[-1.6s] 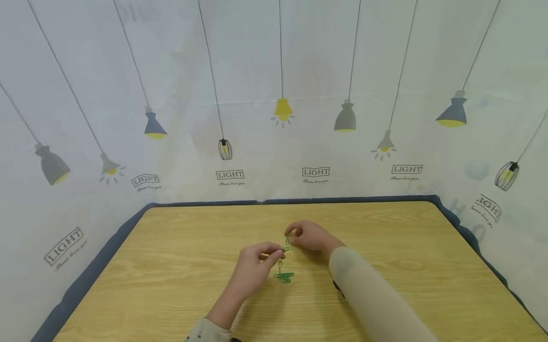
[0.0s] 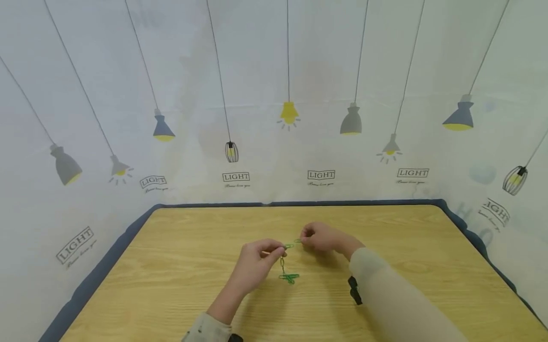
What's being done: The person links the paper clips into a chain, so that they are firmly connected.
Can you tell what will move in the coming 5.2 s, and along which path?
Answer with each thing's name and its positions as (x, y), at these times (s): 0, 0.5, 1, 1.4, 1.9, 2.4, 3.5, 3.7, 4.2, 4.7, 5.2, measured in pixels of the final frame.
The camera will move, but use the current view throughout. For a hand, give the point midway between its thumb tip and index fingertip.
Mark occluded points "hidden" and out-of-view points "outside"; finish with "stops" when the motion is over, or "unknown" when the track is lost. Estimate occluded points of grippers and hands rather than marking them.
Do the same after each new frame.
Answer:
green paper clip chain: (286, 273) (287, 271) (290, 271) (291, 272) (291, 272) (292, 273) (294, 272) (294, 272) (290, 272) (283, 264) (298, 243)
green paper clip: (297, 241) (304, 219) (306, 240) (304, 245) (303, 247) (305, 248) (313, 247) (314, 245) (317, 241) (325, 237) hidden
left hand: (286, 245) (292, 241) (295, 245) (298, 246) (297, 247) (298, 248) (302, 247) (303, 247) (299, 244) (294, 242) (288, 242)
right hand: (301, 236) (306, 217) (309, 237) (307, 241) (306, 243) (308, 242) (316, 242) (315, 240) (322, 236) (331, 231) (337, 229)

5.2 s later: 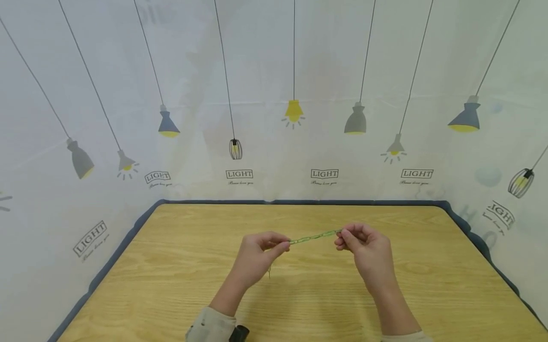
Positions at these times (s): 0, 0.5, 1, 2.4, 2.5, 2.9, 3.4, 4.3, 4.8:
green paper clip chain: (300, 240) (311, 235) (311, 232) (305, 232) (304, 236) (303, 247) (303, 248) (302, 253) (305, 255)
left hand: (290, 239) (284, 237) (273, 236) (247, 222) (250, 224) (250, 233) (252, 227) (267, 225) (271, 222)
right hand: (340, 228) (350, 225) (354, 224) (360, 222) (358, 222) (352, 224) (350, 224) (342, 227) (338, 227)

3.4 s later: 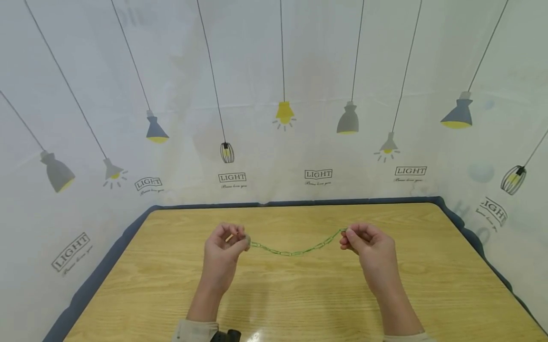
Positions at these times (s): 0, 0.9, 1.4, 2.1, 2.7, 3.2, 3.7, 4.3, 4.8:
green paper clip chain: (297, 254) (297, 259) (300, 260) (300, 263) (299, 273) stops
left hand: (245, 235) (261, 231) (265, 228) (283, 231) (292, 235) (298, 235) stops
right hand: (344, 227) (336, 231) (332, 231) (326, 229) (316, 231) (313, 232) stops

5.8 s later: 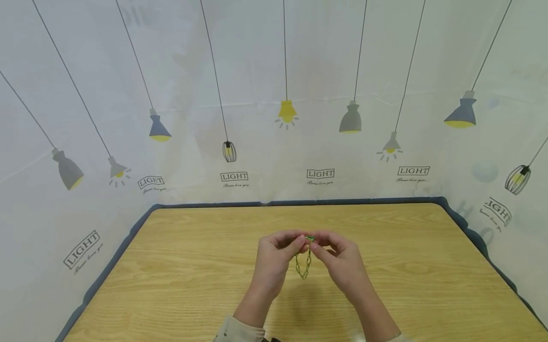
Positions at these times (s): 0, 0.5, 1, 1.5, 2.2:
left hand: (305, 232) (302, 230) (292, 225) (300, 236) (298, 255)
right hand: (308, 235) (309, 238) (308, 242) (315, 238) (307, 258)

